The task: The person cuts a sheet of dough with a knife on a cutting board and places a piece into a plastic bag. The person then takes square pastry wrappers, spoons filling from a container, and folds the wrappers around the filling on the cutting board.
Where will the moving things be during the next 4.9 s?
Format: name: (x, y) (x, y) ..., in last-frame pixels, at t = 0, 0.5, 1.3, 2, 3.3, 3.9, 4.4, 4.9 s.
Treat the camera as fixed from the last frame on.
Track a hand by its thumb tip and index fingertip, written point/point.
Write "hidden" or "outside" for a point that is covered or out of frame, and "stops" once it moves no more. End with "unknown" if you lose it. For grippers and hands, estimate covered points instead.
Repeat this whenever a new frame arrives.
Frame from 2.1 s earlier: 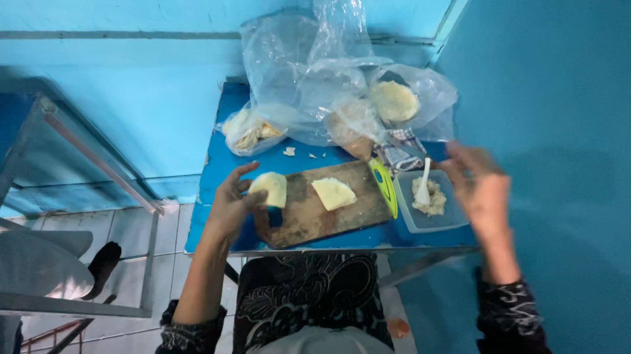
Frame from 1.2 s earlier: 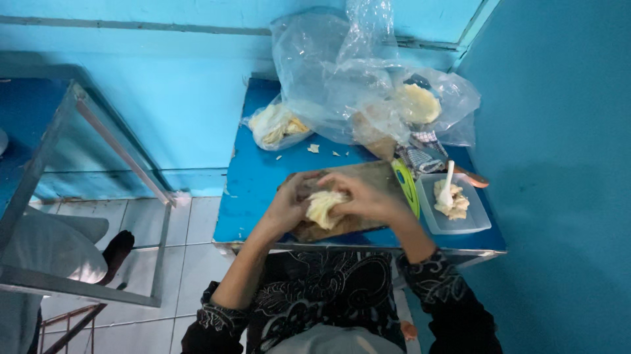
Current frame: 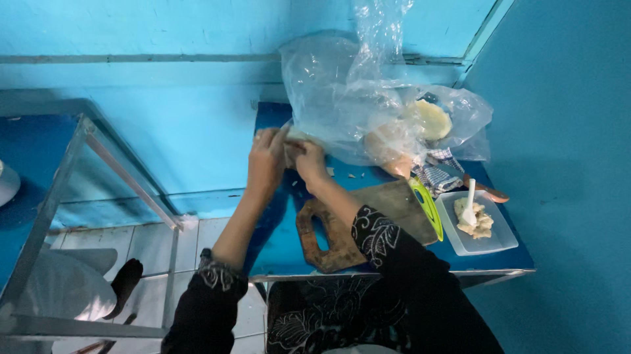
small plastic bag of dough offcuts: (294, 143) (294, 130) (314, 137) stops
narrow crinkled clear plastic bag: (378, 54) (378, 54) (378, 54) (265, 101) (269, 215) (271, 216) (275, 200) (290, 162)
large empty clear plastic bag: (325, 93) (325, 93) (325, 93) (325, 93) outside outside hidden hidden
left hand: (280, 146)/(284, 126) (295, 150)/(298, 132) (338, 121)/(317, 108) (288, 98)/(264, 66) (281, 214)/(275, 192) (295, 213)/(288, 196) (295, 176)/(285, 167) (300, 134)/(285, 111)
right hand: (287, 146)/(281, 140) (294, 134)/(299, 131) (426, 91)/(422, 53) (441, 151)/(427, 98) outside outside (482, 336)/(482, 338) unknown

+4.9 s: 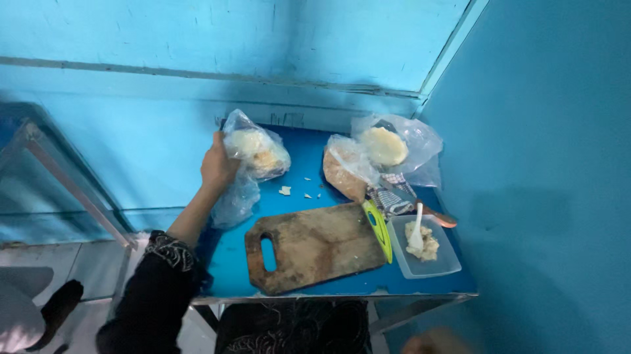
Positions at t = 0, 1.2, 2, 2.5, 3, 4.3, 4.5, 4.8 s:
narrow crinkled clear plastic bag: (237, 187) (215, 169) (263, 294) (264, 288) (259, 284) (254, 286) (251, 275) (250, 260)
wooden cutting board: (315, 247) (315, 247) (315, 247) (315, 247) (315, 247) (302, 246) (306, 237) (301, 230)
small dough scraps: (285, 190) (285, 190) (285, 190) (285, 190) (285, 190) (291, 190) (406, 244) outside
left hand: (237, 159)/(222, 135) (199, 147)/(195, 134) (263, 280)/(285, 257) (282, 304)/(266, 259) (269, 299)/(255, 259) (270, 300)/(261, 264) (269, 288)/(259, 252) (260, 267)/(261, 236)

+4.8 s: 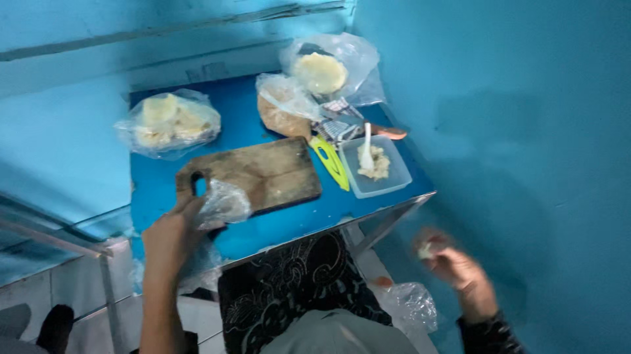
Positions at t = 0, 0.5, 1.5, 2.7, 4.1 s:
narrow crinkled clear plastic bag: (205, 224) (210, 236) (176, 254) (213, 240) (203, 248)
lime green knife: (330, 162) (330, 162) (330, 162) (330, 162) (317, 166)
left hand: (215, 227)/(205, 198) (213, 238)/(208, 206) (128, 235)/(136, 211) (203, 228)/(183, 212) (192, 240)/(170, 218)
right hand: (432, 245)/(425, 239) (329, 210)/(332, 204) (367, 192)/(360, 193) (408, 155)/(405, 157) (318, 173)/(308, 155)

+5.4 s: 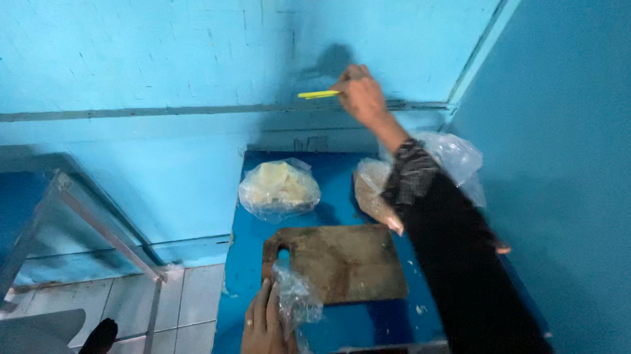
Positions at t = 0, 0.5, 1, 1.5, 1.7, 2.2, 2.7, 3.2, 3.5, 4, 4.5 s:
narrow crinkled clear plastic bag: (295, 303) (288, 301) outside outside outside (308, 343) (299, 308) (365, 281) (401, 276) (451, 243) (451, 243)
lime green knife: (325, 93) (307, 105) stops
clear bag of round pastry wrappers: (449, 165) (449, 165) (449, 165) (449, 165) (449, 165) (449, 165) (449, 165) (439, 163) (448, 160) (456, 164) (467, 143)
left hand: (285, 316)/(272, 286) (280, 311)/(268, 287) (193, 335)/(216, 301) outside/(206, 322) (230, 348)/(238, 318) (285, 312)/(280, 292) (277, 301)/(272, 279) (371, 273)/(393, 230) (426, 259)/(406, 221) (437, 173)/(434, 166) (483, 97)/(481, 100)
right hand: (340, 96)/(330, 87) (317, 106)/(307, 92) (275, 211)/(264, 209) outside/(322, 348) (404, 353)/(394, 335) (467, 287)/(461, 280) (497, 249)/(486, 226) (469, 158)/(488, 131) (490, 128)/(490, 126) (508, 119)/(494, 125) (524, 107)/(509, 111)

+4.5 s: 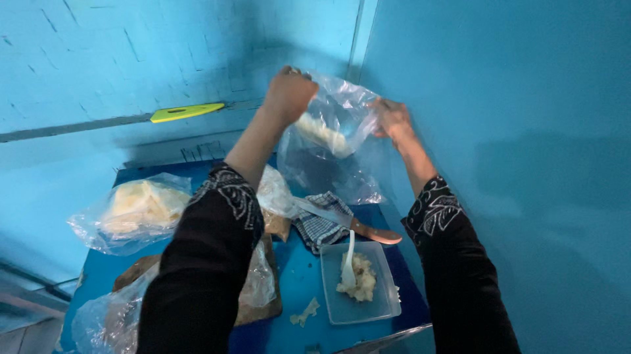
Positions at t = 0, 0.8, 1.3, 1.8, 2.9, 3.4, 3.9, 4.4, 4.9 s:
clear bag of round pastry wrappers: (328, 138) (330, 98) (332, 93) (340, 102) (365, 125) (366, 130) (359, 131) (357, 149) (371, 144)
left hand: (313, 89)/(316, 92) (328, 0)/(325, 2) unknown
right hand: (373, 93)/(365, 98) (395, 30)/(400, 43) (405, 55)/(407, 67) (409, 53)/(409, 69) (362, 121)/(354, 94) (382, 97)/(368, 103) (370, 130)/(357, 115) (358, 112)/(350, 101) (400, 88)/(404, 77)

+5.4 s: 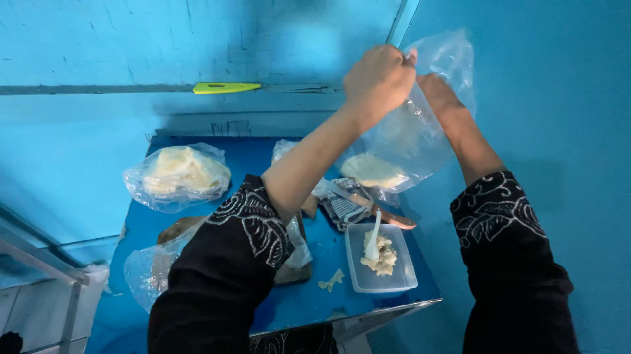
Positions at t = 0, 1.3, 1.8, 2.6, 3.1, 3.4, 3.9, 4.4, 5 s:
narrow crinkled clear plastic bag: (163, 264) (163, 264) (163, 264) (163, 264) (163, 264) (163, 264) (163, 264) (207, 275) (120, 286)
clear bag of round pastry wrappers: (402, 133) (366, 99) (375, 82) (348, 137) (342, 146) stops
left hand: (413, 53)/(400, 65) (339, 91)/(361, 91) (353, 46)/(349, 44) (343, 162)/(345, 160) outside outside (215, 302)/(197, 259) (181, 301)/(176, 252) (39, 323)/(52, 315)
right hand: (398, 96)/(409, 88) (481, 6)/outside (451, 71)/(394, 53) (355, 141)/(347, 124) (331, 183)/(333, 168) (399, 253)/(406, 259) (402, 276)/(404, 263) (365, 275)/(385, 252) (277, 214)/(280, 198)

